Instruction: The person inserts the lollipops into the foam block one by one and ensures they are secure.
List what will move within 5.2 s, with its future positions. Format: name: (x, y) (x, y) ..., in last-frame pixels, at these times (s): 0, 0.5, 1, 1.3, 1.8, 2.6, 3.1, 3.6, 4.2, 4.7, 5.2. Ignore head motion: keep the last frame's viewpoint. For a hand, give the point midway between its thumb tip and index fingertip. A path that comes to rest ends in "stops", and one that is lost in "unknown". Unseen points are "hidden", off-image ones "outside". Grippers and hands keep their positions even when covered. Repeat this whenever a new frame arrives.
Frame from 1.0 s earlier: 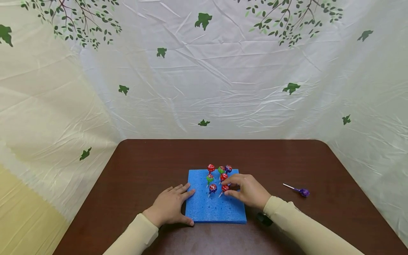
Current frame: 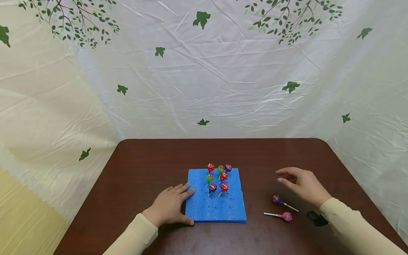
purple lollipop: (302, 190) (302, 190) (294, 183) (288, 178) (273, 174) (246, 172) (237, 178) (235, 178) stops
right hand: (281, 176) (299, 188) (295, 183) (290, 179) (276, 175) (249, 171) (242, 176) (240, 177) (238, 179) stops

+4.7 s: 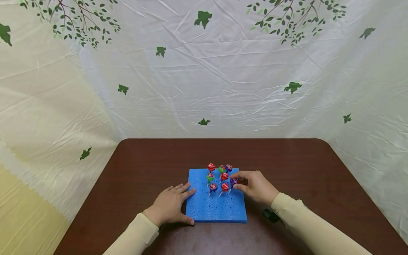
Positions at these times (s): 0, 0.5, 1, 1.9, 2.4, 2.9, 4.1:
right hand: (238, 182) (238, 182) (237, 183) (237, 183) (237, 183) (238, 183) (278, 188)

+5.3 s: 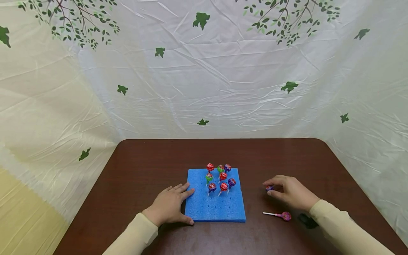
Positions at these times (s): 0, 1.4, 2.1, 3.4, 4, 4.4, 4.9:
purple and red lollipop: (270, 188) (238, 186) (236, 187) stops
right hand: (271, 188) (243, 185) (242, 185) (239, 190) (239, 190) (240, 189) (251, 189)

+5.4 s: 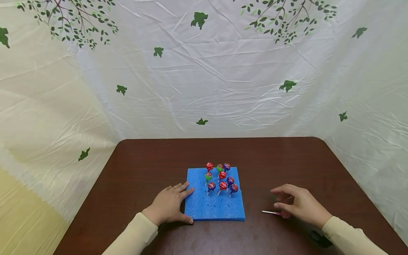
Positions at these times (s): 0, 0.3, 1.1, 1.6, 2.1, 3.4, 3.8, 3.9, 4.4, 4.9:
pink lollipop: (284, 215) (284, 214) (276, 202) (262, 192) (249, 193) (239, 199) stops
right hand: (277, 197) (285, 206) (281, 201) (267, 193) (254, 192) (244, 198) stops

